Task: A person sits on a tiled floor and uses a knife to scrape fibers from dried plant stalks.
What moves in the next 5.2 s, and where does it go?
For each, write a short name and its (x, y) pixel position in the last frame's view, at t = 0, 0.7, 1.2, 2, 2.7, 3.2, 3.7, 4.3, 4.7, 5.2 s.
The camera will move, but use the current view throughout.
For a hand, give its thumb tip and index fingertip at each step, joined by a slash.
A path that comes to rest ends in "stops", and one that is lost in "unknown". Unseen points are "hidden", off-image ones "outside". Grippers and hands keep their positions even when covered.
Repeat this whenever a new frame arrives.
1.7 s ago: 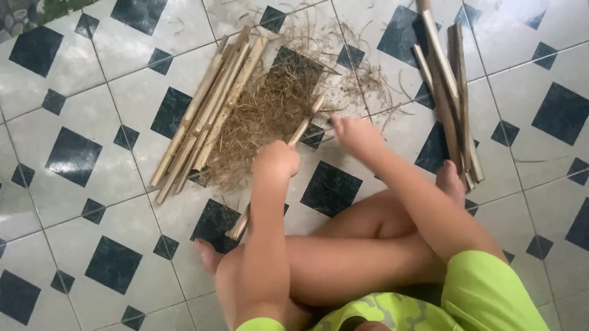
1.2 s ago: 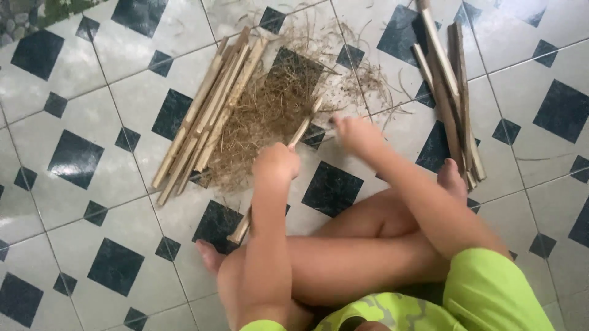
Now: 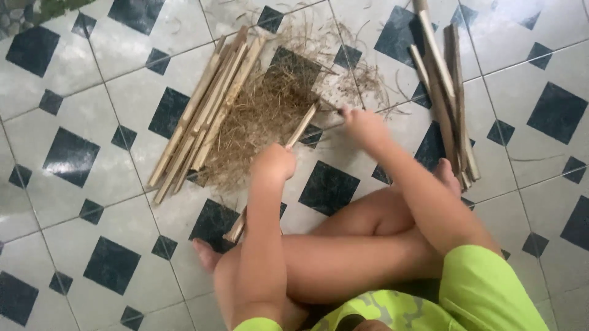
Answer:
dark-handled knife: (335, 109) (323, 118) (326, 115) (324, 114) (328, 113) (335, 108) (338, 103) (328, 107) (312, 124) (329, 107)
left hand: (286, 145)/(281, 158) (289, 148)/(285, 167) (284, 150)/(280, 154) (287, 159)/(287, 164) (285, 163)/(287, 173) (281, 165)/(283, 171) (279, 162)/(282, 169) (279, 162)/(282, 169) (283, 164)/(286, 167) (290, 148)/(281, 161)
right hand: (342, 111)/(350, 128) (334, 117)/(343, 133) (335, 117)/(344, 136) (328, 124)/(335, 131) (338, 119)/(343, 133) (344, 109)/(355, 130) (346, 105)/(359, 125) (336, 110)/(347, 127) (320, 122)/(330, 141) (338, 111)/(348, 129)

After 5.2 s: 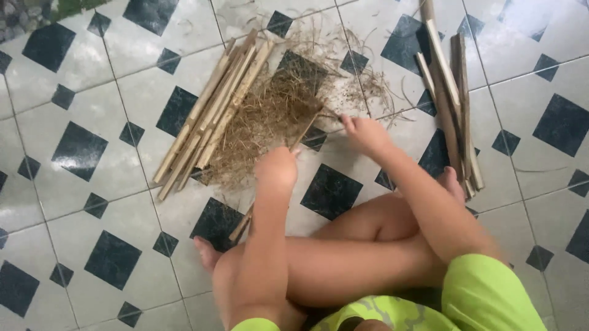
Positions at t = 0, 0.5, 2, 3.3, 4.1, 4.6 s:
split wooden stalk: (278, 172) (277, 166) (274, 167) (282, 157) (281, 159) (289, 152)
dark-handled knife: (335, 114) (325, 124) (335, 108) (326, 121) (346, 107) (328, 119)
left hand: (296, 151)/(286, 165) (292, 143)/(287, 163) (295, 151)/(288, 158) (293, 147)/(290, 158) (293, 148)/(288, 156) (298, 147)/(291, 147)
right hand: (343, 118)/(352, 136) (332, 124)/(341, 140) (341, 117)/(348, 125) (324, 131)/(337, 135) (352, 123)/(356, 123) (343, 132)/(345, 125)

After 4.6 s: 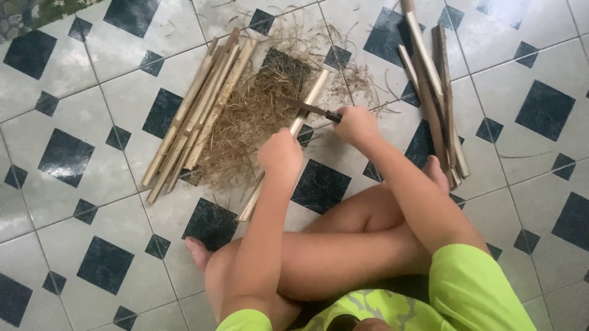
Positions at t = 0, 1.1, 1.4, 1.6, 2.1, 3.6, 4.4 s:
dark-handled knife: (322, 112) (326, 111) (335, 102) (321, 114) (331, 105) stops
left hand: (292, 141)/(286, 142) (292, 142)/(286, 144) (293, 143)/(287, 145) (295, 143)/(287, 147) (294, 145)/(289, 148) (289, 141)/(285, 148) (289, 138)/(283, 154)
right hand: (338, 124)/(340, 118) (339, 126)/(340, 124) (348, 116)/(347, 116) (341, 125)/(341, 122) (346, 121)/(349, 118) (351, 114)/(351, 113) (341, 118)/(343, 116)

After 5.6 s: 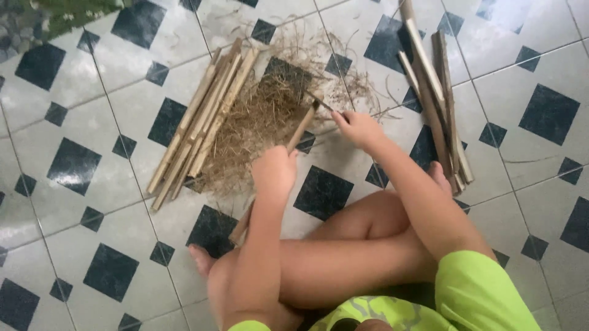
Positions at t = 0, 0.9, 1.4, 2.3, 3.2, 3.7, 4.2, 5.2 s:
dark-handled knife: (329, 109) (324, 114) (318, 122) (311, 129) (322, 119) (310, 134) (324, 117) (309, 129)
left hand: (295, 152)/(285, 167) (289, 146)/(284, 155) (286, 150)/(283, 159) (289, 156)/(285, 162) (285, 169)/(286, 170) (284, 168)/(286, 173) (295, 154)/(289, 165) (291, 150)/(288, 172)
right hand: (332, 112)/(342, 120) (329, 117)/(337, 125) (324, 132)/(330, 135) (314, 134)/(325, 141) (322, 125)/(333, 135) (312, 136)/(321, 145) (324, 120)/(336, 132) (316, 134)/(333, 144)

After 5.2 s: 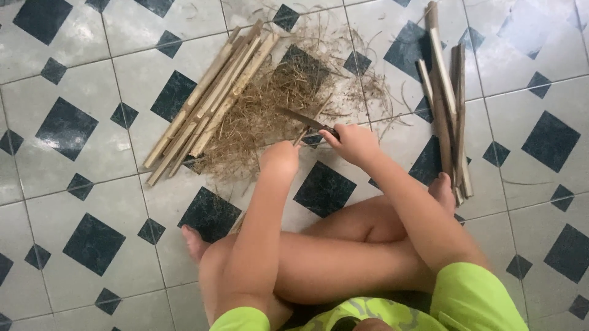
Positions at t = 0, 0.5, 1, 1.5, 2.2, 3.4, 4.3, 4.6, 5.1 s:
dark-handled knife: (318, 125) (325, 116) (322, 121) (313, 130) (330, 115) (333, 114) (333, 112) (320, 131) (323, 123)
right hand: (325, 131)/(339, 142) (329, 125)/(344, 136) (326, 128)/(340, 138) (319, 143)/(335, 143) (335, 119)/(346, 130) (338, 118)/(348, 133) (340, 117)/(349, 128) (327, 134)/(335, 140) (329, 131)/(340, 141)

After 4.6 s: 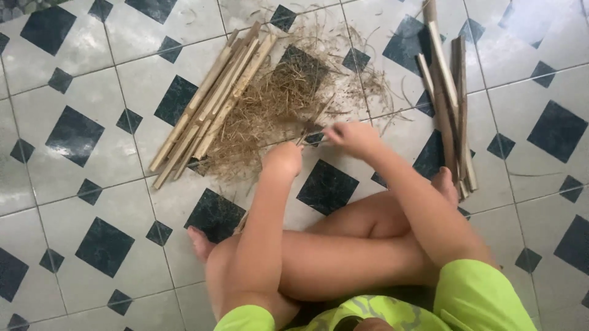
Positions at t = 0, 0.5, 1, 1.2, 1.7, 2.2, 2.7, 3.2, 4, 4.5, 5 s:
dark-handled knife: (320, 128) (324, 120) (335, 114) (339, 113) (337, 119) (347, 111) (350, 111) (347, 118) (346, 117) (334, 124) (346, 109)
right hand: (328, 131)/(337, 137) (329, 128)/(341, 138) (353, 130)/(354, 129) (359, 125)/(358, 126) (357, 135)/(356, 136) (370, 128)/(369, 129) (372, 124)/(371, 127) (366, 133)/(365, 132) (370, 128)/(370, 129) (341, 133)/(352, 126) (356, 116)/(362, 120)

